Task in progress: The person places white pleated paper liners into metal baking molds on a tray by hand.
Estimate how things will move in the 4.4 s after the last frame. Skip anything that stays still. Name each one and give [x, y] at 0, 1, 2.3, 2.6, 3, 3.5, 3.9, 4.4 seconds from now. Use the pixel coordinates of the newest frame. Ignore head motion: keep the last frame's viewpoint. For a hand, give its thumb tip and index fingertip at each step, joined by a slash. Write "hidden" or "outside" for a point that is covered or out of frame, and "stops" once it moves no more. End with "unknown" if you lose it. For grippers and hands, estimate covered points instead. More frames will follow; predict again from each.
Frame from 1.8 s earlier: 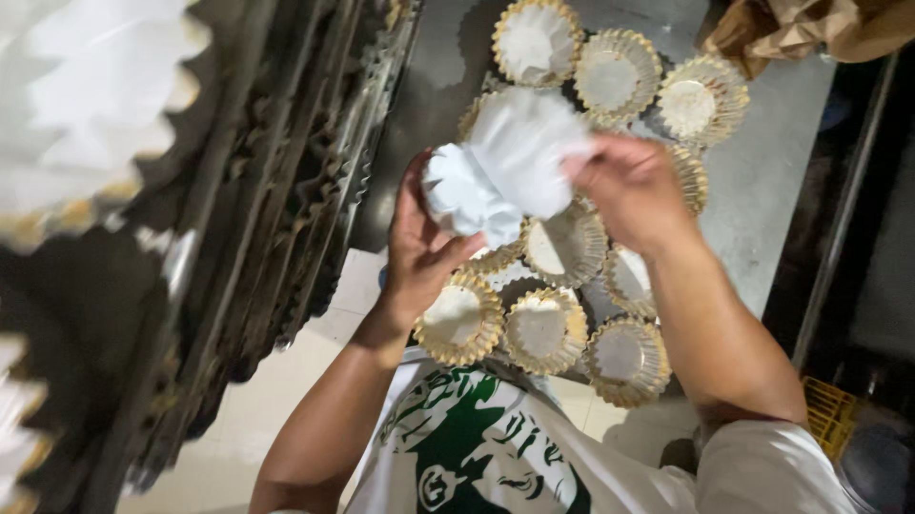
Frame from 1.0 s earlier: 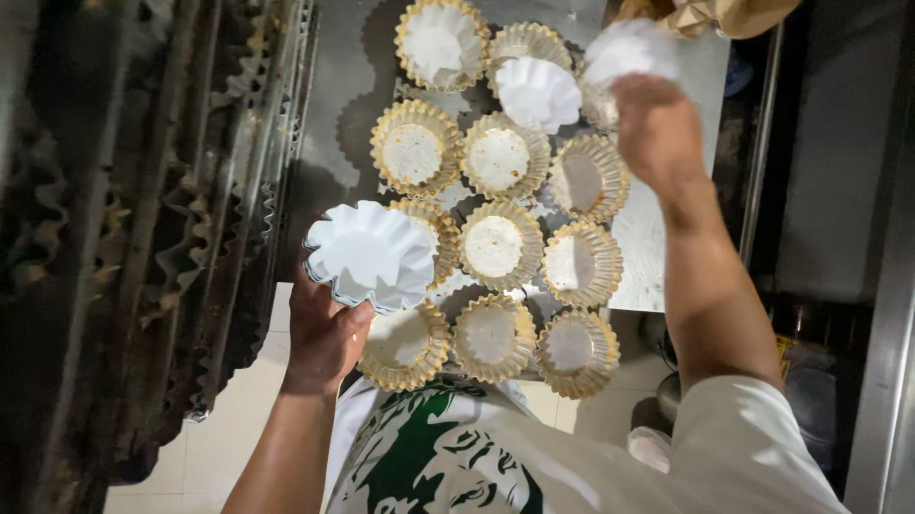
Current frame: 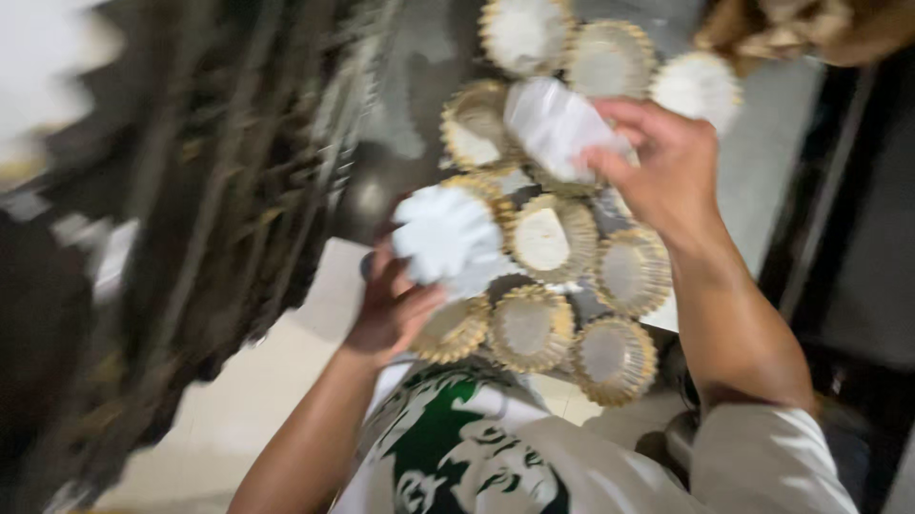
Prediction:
stack of white pleated paper liners: [446, 237] [436, 236] [418, 231] [427, 213] [439, 202] [433, 207] [434, 212] [473, 215]
white pleated paper liner: [558, 128] [623, 30] [589, 91] stops
white pleated paper liner: hidden hidden [483, 130] [467, 142] stops
white pleated paper liner: hidden hidden hidden hidden hidden [590, 96] [558, 137] [533, 151]
left hand: [438, 297]/[414, 208] [421, 285]/[421, 206] [401, 312]/[377, 189] [430, 270]/[378, 177] [458, 252]/[398, 165] [440, 254]/[394, 165] [444, 264]/[393, 171] [489, 266]/[439, 173]
right hand: [580, 153]/[590, 112] [615, 78]/[608, 93] [507, 171]/[506, 158] [501, 186]/[482, 168] [482, 246]/[460, 211] [625, 160]/[617, 148] [565, 183]/[548, 165] [514, 257]/[495, 219]

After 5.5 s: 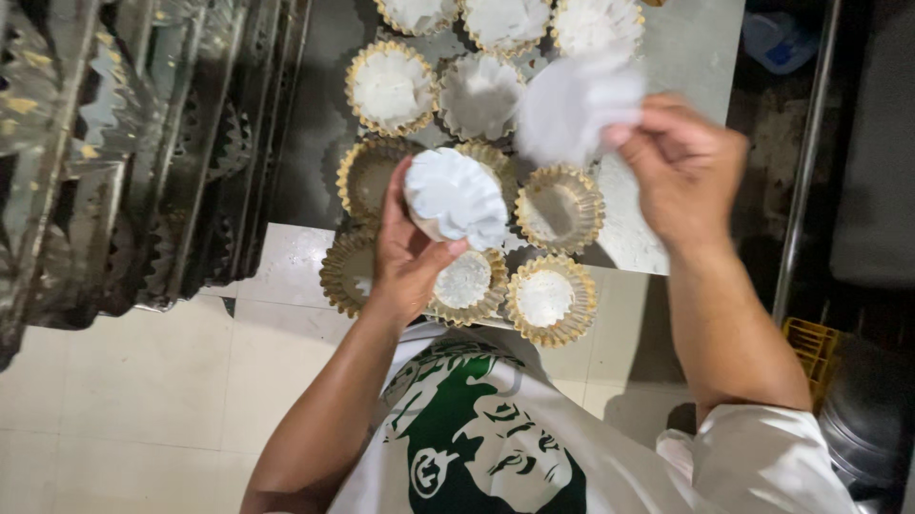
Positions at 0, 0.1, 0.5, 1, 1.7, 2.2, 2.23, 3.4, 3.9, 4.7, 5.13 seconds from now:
stack of white pleated paper liners: [453, 197] [441, 202] [399, 208] [407, 208] [424, 215] [432, 209] [434, 208] [458, 208] [455, 217] [437, 228] [467, 227]
white pleated paper liner: [576, 107] [614, 62] [569, 104] [623, 125] stops
white pleated paper liner: hidden hidden hidden hidden [461, 146] [470, 158] [445, 177] stops
white pleated paper liner: hidden hidden hidden hidden hidden hidden hidden [476, 223] [475, 220] [531, 175] [533, 183]
left hand: [469, 247]/[408, 160] [455, 249]/[394, 162] [418, 264]/[355, 173] [432, 255]/[371, 178] [437, 258]/[382, 180] [446, 256]/[387, 173] [448, 255]/[388, 172] [471, 259]/[419, 174] [463, 268]/[420, 177] [447, 279]/[388, 185] [475, 275]/[428, 187]
right hand: [611, 130]/[614, 113] [624, 123]/[619, 113] [580, 148]/[566, 146] [455, 248]/[421, 207] [517, 187]/[501, 171] [500, 190]/[489, 172] [500, 190]/[490, 172] [498, 240]/[501, 208] [518, 230]/[517, 203] [531, 216]/[516, 200] [505, 258]/[491, 220]

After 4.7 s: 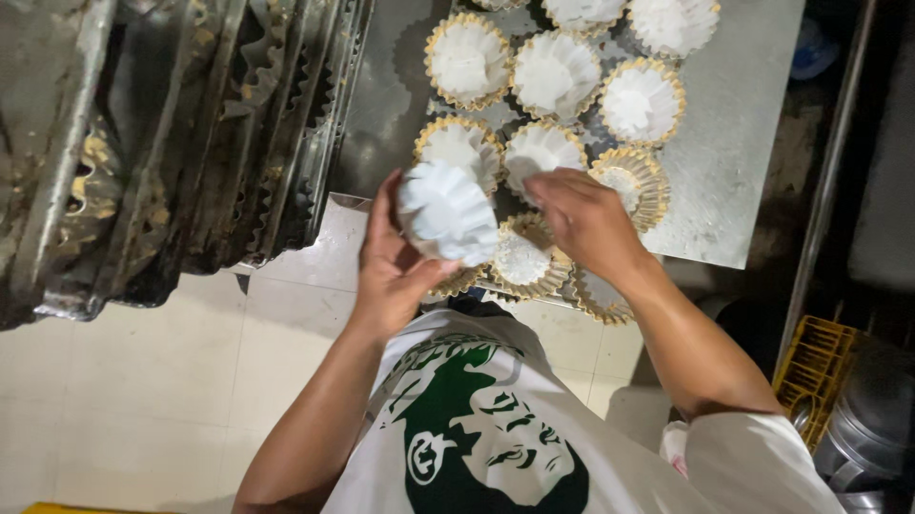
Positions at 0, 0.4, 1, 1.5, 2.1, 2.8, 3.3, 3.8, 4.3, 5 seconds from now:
stack of white pleated paper liners: [446, 213] [476, 213] [484, 220] [491, 229] [495, 226] [424, 230] [424, 251] [444, 262] [459, 255] [437, 262]
white pleated paper liner: hidden hidden [525, 227] [532, 233] [535, 251] [672, 170] [620, 167] [677, 160] stops
white pleated paper liner: hidden hidden hidden hidden hidden hidden hidden [445, 244] [570, 186] [541, 199]
left hand: [457, 263]/[396, 170] [484, 261]/[437, 172] [485, 270]/[448, 176] [495, 285]/[461, 178] [501, 263]/[463, 176] [419, 268]/[396, 196] [421, 291]/[375, 204] [441, 297]/[402, 208] [437, 295]/[421, 226] [419, 306]/[393, 219]
right hand: [540, 203]/[525, 187] [515, 244]/[502, 203] [547, 238]/[543, 225] [530, 258]/[543, 227] [522, 268]/[533, 242] [650, 214]/[643, 208] [591, 210]/[585, 196] [498, 225]/[506, 221] [597, 174]/[593, 165] [547, 206]/[547, 194]

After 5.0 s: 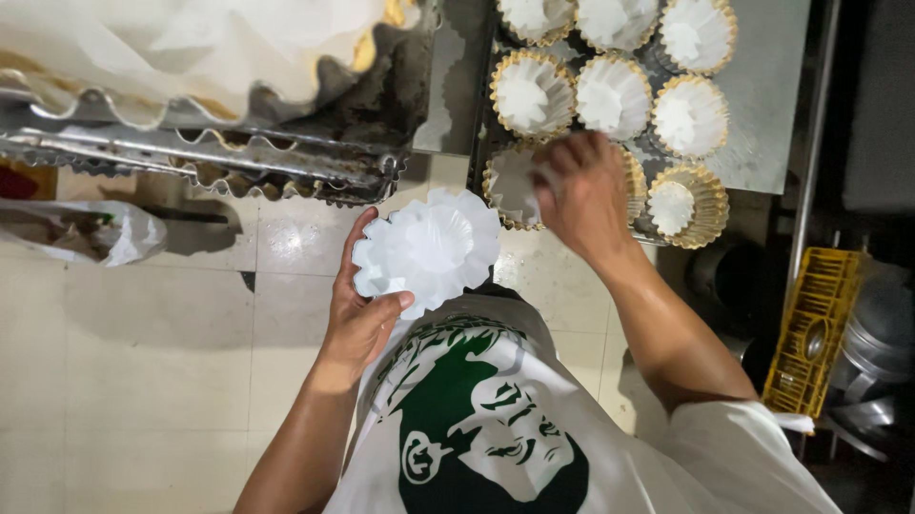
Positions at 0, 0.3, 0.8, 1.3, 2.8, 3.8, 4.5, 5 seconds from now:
stack of white pleated paper liners: [425, 253] [428, 253] [411, 264] [430, 269] [481, 272] [325, 256] [263, 279] outside
metal tray of twelve fluted molds: [616, 53] [616, 53] [616, 53] [616, 53] [616, 53] [513, 45] outside hidden
white pleated paper liner: [535, 11] [535, 11] [535, 11] [535, 11] hidden [422, 1] outside hidden
white pleated paper liner: [618, 17] [618, 17] [618, 17] [618, 17] hidden [517, 1] outside hidden
white pleated paper liner: [696, 31] [696, 31] [696, 31] [696, 31] hidden [611, 15] outside hidden
white pleated paper liner: [532, 94] [532, 94] [532, 94] [532, 94] [532, 94] [414, 89] [356, 34] hidden
white pleated paper liner: [613, 96] [613, 96] [613, 96] [613, 96] [613, 96] [510, 91] [485, 50] hidden
white pleated paper liner: [691, 116] [691, 116] [691, 116] [691, 116] [691, 116] [599, 110] [618, 93] hidden
white pleated paper liner: [518, 183] [499, 172] [499, 172] [499, 172] [499, 172] [404, 185] [337, 164] outside
white pleated paper liner: hidden hidden [561, 180] [554, 179] [516, 172] [497, 183] [495, 180] outside
white pleated paper liner: hidden hidden hidden hidden [618, 199] [587, 201] [610, 218] hidden
left hand: [410, 301]/[375, 212] [415, 298]/[376, 211] [417, 299]/[380, 212] [436, 310]/[403, 214] [466, 289]/[460, 216] [294, 226]/[324, 211] [239, 224]/[272, 208] outside
right hand: [537, 181]/[536, 168] [499, 230]/[497, 197] [595, 173]/[616, 173] [548, 211]/[555, 194] [649, 175]/[662, 174] [638, 122]/[636, 111] [656, 133]/[654, 88] outside

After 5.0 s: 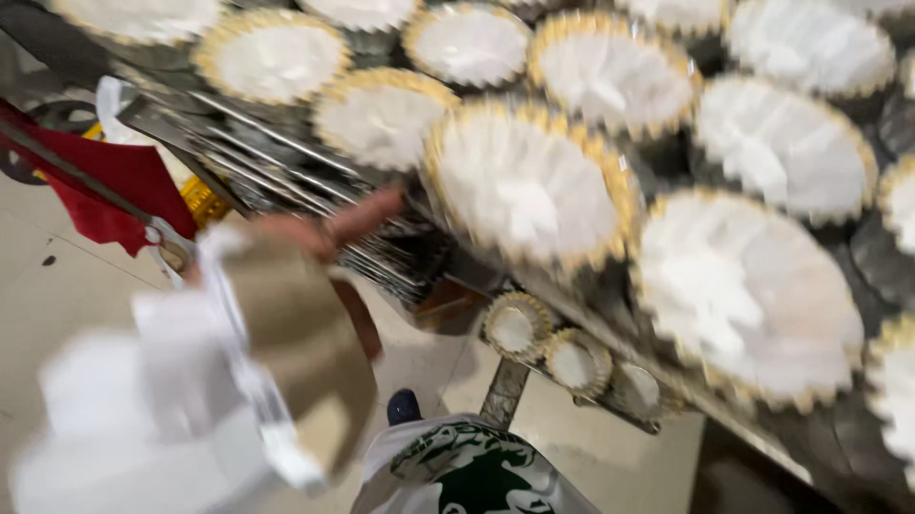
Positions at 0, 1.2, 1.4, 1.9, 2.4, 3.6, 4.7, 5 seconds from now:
stack of white pleated paper liners: [250, 357] [301, 425] [509, 401] [545, 298] [536, 287] [550, 276] [542, 277] [568, 284]
white pleated paper liner: hidden hidden hidden [565, 286] [602, 234] [617, 159] [606, 162] [606, 162]
left hand: [255, 195]/[274, 181] [375, 335]/[384, 310] [506, 368]/[511, 351] [523, 296]/[520, 271] [523, 296]/[515, 256] [523, 289]/[512, 251] [532, 296]/[521, 247] [563, 307]/[548, 253]
right hand: [893, 284]/[901, 224] [759, 173]/[745, 183] [689, 212]/[694, 226] [572, 275]/[573, 271] [621, 216]/[629, 222] [622, 161]/[650, 135] [665, 198]/[675, 201] [589, 268]/[602, 263]

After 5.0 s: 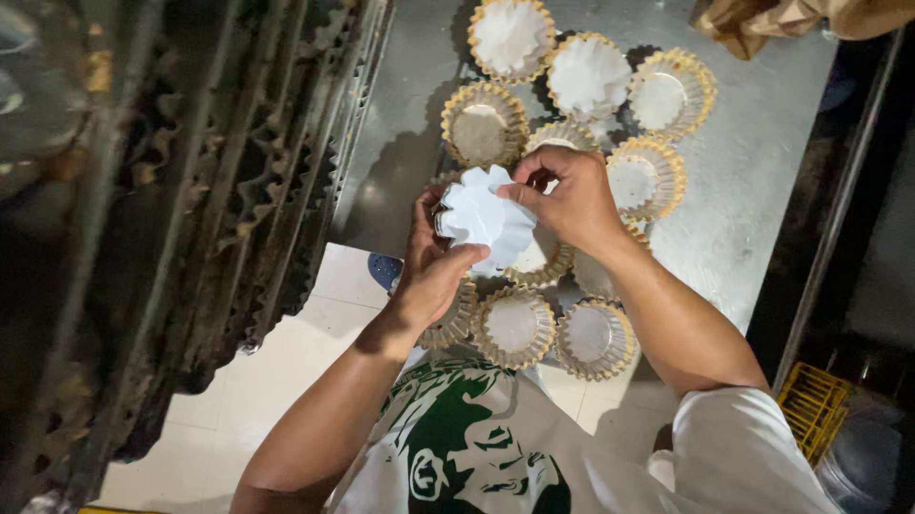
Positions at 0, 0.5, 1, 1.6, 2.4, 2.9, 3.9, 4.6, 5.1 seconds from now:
stack of white pleated paper liners: [483, 220] [500, 241] [486, 250] [469, 246] [435, 199] [430, 199] [418, 198] [440, 191] [446, 202]
white pleated paper liner: [496, 218] [513, 241] [601, 157] [660, 100] stops
white pleated paper liner: hidden hidden hidden hidden hidden [499, 149] [484, 121] [475, 128] [475, 128]
white pleated paper liner: hidden hidden hidden hidden hidden hidden hidden [459, 199] [569, 147]
left hand: [481, 250]/[454, 184] [454, 229]/[482, 194] [437, 231]/[473, 212] [425, 231]/[457, 215] [449, 236]/[418, 165] [433, 234]/[404, 165] [426, 236]/[392, 164] [458, 233]/[415, 158] [454, 239]/[427, 170]
right hand: [507, 192]/[522, 183] [533, 209]/[541, 200] [657, 123]/[657, 126] [651, 121]/[663, 114] [477, 237]/[460, 208] [535, 150]/[533, 144] [483, 156]/[476, 145] [482, 229]/[474, 200] [570, 197]/[556, 185]

